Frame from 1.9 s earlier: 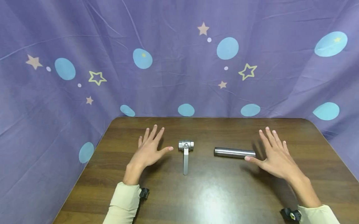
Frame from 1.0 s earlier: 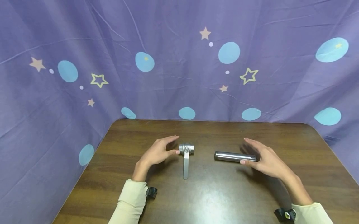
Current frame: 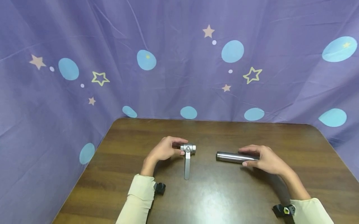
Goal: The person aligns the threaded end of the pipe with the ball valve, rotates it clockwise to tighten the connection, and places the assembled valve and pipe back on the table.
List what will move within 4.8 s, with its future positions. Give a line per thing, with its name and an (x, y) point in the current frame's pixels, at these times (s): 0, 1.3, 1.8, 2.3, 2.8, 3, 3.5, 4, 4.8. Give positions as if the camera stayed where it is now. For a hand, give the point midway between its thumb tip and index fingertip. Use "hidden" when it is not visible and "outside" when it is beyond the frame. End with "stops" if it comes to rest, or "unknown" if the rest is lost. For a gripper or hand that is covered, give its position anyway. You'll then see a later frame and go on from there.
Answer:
silver ball valve with lever handle: (188, 151) (187, 151) (188, 150) (187, 148) (188, 147) (187, 145) (185, 143) (186, 142) (188, 141)
threaded steel pipe: (237, 158) (236, 157) (236, 157) (236, 157) (234, 151) (233, 149) (230, 145) (226, 144) (222, 142)
left hand: (182, 148) (183, 148) (183, 147) (183, 145) (185, 144) (184, 143) (181, 140) (182, 140) (185, 138)
right hand: (237, 157) (236, 159) (236, 158) (236, 155) (235, 151) (234, 149) (231, 145) (227, 143) (224, 143)

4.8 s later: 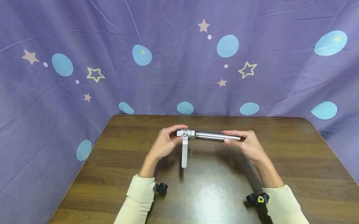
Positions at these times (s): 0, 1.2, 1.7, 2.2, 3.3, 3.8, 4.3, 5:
right hand: (220, 137) (217, 135) (216, 137) (217, 137) (216, 131) (215, 135) (215, 134) (216, 132)

